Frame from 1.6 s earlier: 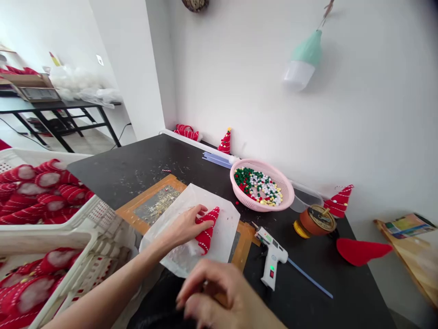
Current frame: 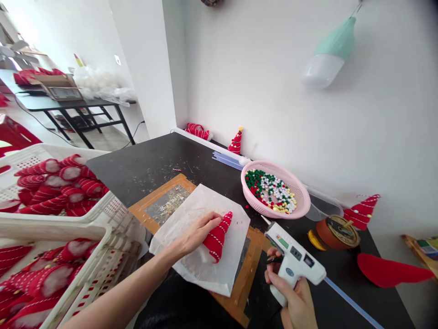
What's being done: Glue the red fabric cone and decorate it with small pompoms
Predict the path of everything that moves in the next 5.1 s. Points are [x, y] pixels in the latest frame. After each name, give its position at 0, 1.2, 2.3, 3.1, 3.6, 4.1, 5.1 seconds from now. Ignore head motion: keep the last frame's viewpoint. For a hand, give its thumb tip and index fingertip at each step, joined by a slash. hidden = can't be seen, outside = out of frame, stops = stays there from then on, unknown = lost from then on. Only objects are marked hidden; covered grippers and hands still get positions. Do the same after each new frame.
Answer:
white hot glue gun: [293, 261] [252, 240] [253, 246] [254, 247] [255, 248] [255, 241] [254, 241]
left hand: [220, 217]/[223, 224] [216, 219]/[216, 228] [219, 224]/[227, 219] [217, 225]/[226, 223] [216, 227]/[225, 227] [214, 227]/[224, 228] [214, 229]/[230, 216]
right hand: [271, 269]/[275, 257] [237, 245]/[240, 238] [242, 249]/[241, 260] [241, 250]/[241, 261] [243, 251]/[242, 263] [243, 241]/[242, 248] [243, 241]/[243, 254]

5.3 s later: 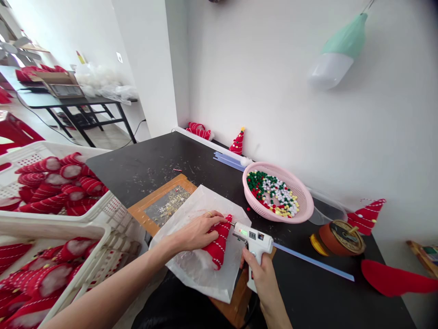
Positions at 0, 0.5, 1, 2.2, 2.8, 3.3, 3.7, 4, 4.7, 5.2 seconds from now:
red fabric cone with white stitching: [219, 241] [219, 242] [219, 242] [218, 239] [221, 238] [226, 244] stops
white hot glue gun: [256, 246] [257, 239] [255, 238] [271, 248] [276, 255] [273, 265] [266, 262] [264, 262] stops
left hand: [214, 233]/[231, 223] [214, 233]/[230, 225] [215, 233]/[231, 225] [199, 243]/[209, 234] [204, 231]/[213, 226] [214, 244]/[221, 247] [214, 243]/[222, 248] stops
right hand: [244, 246]/[243, 259] [245, 239]/[244, 251] [243, 238]/[243, 252] [261, 247]/[255, 251] [261, 257]/[257, 263] [261, 273]/[254, 272] [254, 268]/[250, 272] [252, 269]/[249, 274] [249, 269]/[253, 289] [251, 272]/[254, 290]

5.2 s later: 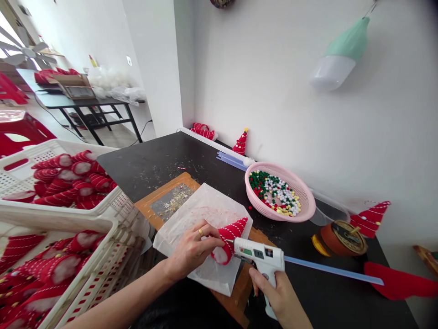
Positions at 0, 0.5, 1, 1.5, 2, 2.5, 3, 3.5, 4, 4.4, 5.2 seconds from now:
white hot glue gun: [264, 260] [278, 256] [268, 252] [269, 253] [273, 254] [277, 252] [269, 254] [268, 254] [269, 255] [273, 256] [269, 250]
left hand: [216, 239]/[225, 245] [216, 240]/[224, 246] [216, 241]/[225, 245] [215, 241]/[224, 245] [215, 239]/[223, 243] [209, 232]/[215, 235] [207, 230]/[213, 233] [207, 229]/[212, 232] [207, 229]/[212, 232] [208, 230]/[213, 233] [209, 235]/[215, 239]
right hand: [251, 266]/[254, 284] [268, 260]/[261, 268] [255, 254]/[255, 272] [254, 255]/[258, 275] [260, 256]/[262, 277] [265, 256]/[260, 259] [256, 256]/[253, 266] [254, 256]/[254, 276] [255, 258]/[258, 281] [263, 260]/[260, 275] [255, 247]/[256, 267]

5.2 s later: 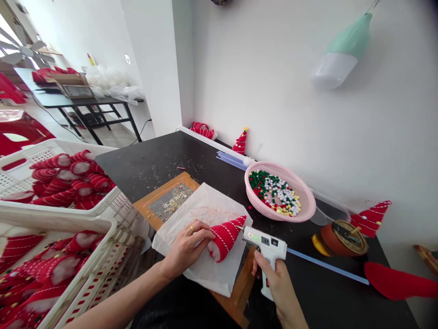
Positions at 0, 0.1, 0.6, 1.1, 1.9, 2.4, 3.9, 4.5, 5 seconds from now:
white hot glue gun: [269, 250] [269, 251] [271, 252] [284, 250] [272, 248] [272, 248] [276, 246] [278, 250] [290, 254]
left hand: [209, 236]/[215, 239] [209, 236]/[215, 239] [209, 235]/[215, 238] [209, 239]/[216, 242] [213, 247]/[219, 251] [213, 247]/[219, 250] [212, 250]/[219, 253] [212, 248]/[218, 252] [213, 245]/[219, 248]
right hand: [255, 248]/[255, 268] [255, 248]/[256, 268] [255, 251]/[257, 270] [274, 250]/[268, 255] [259, 245]/[258, 259] [259, 246]/[261, 265] [263, 242]/[263, 261] [265, 244]/[264, 265] [287, 248]/[281, 253]

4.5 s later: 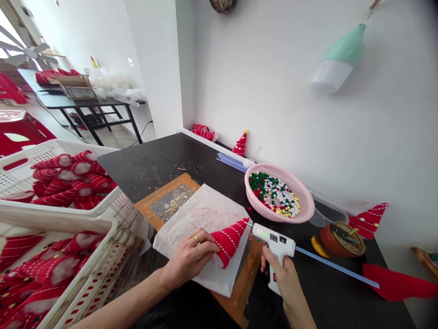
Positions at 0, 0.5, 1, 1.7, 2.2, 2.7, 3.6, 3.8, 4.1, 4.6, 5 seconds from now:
white hot glue gun: [277, 248] [288, 252] [312, 271] [292, 251] stops
small red pompom: [250, 208] [250, 208] [250, 208] [250, 208] [244, 217] [237, 228] [223, 234] hidden hidden hidden hidden
left hand: [213, 248]/[219, 252] [214, 245]/[219, 248] [214, 241]/[221, 244] [215, 237]/[221, 240] [213, 240]/[221, 244] [217, 240]/[224, 243] [218, 241]/[223, 244] [217, 242]/[222, 245] [215, 243]/[221, 247] stops
right hand: [264, 245]/[264, 265] [286, 248]/[280, 253] [311, 278]/[305, 268] [275, 235]/[267, 230] [257, 215]/[250, 218] [241, 229]/[238, 234] [225, 236]/[221, 240] [242, 222]/[236, 219] [281, 197]/[279, 199] [271, 202]/[274, 203] [241, 219]/[240, 224]

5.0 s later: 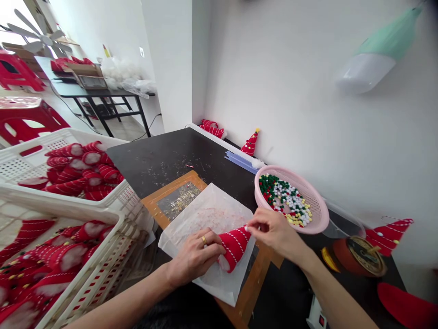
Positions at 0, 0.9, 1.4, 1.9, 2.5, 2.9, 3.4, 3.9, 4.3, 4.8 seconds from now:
small white pompom: [246, 228] [232, 231] [231, 227] [230, 225] [230, 225] [230, 226] [229, 227] [229, 226] [229, 226] [231, 231]
small yellow pompom: hidden hidden hidden hidden hidden [247, 237] [238, 240] [238, 238] [239, 239] [240, 245]
left hand: [220, 251]/[226, 254] [214, 242]/[219, 245] [215, 236]/[219, 240] [213, 234]/[217, 239] [212, 234]/[216, 238] [212, 236]/[217, 240] [212, 237]/[217, 241] [212, 236]/[217, 240] [212, 236]/[217, 240] [213, 243]/[218, 249]
right hand: [250, 225]/[249, 231] [292, 202]/[286, 201] [301, 213]/[299, 214] [295, 214]/[293, 214] [293, 207]/[294, 210] [252, 237]/[251, 244] [242, 240]/[240, 245] [248, 241]/[243, 236] [247, 239]/[239, 241] [300, 208]/[295, 205]

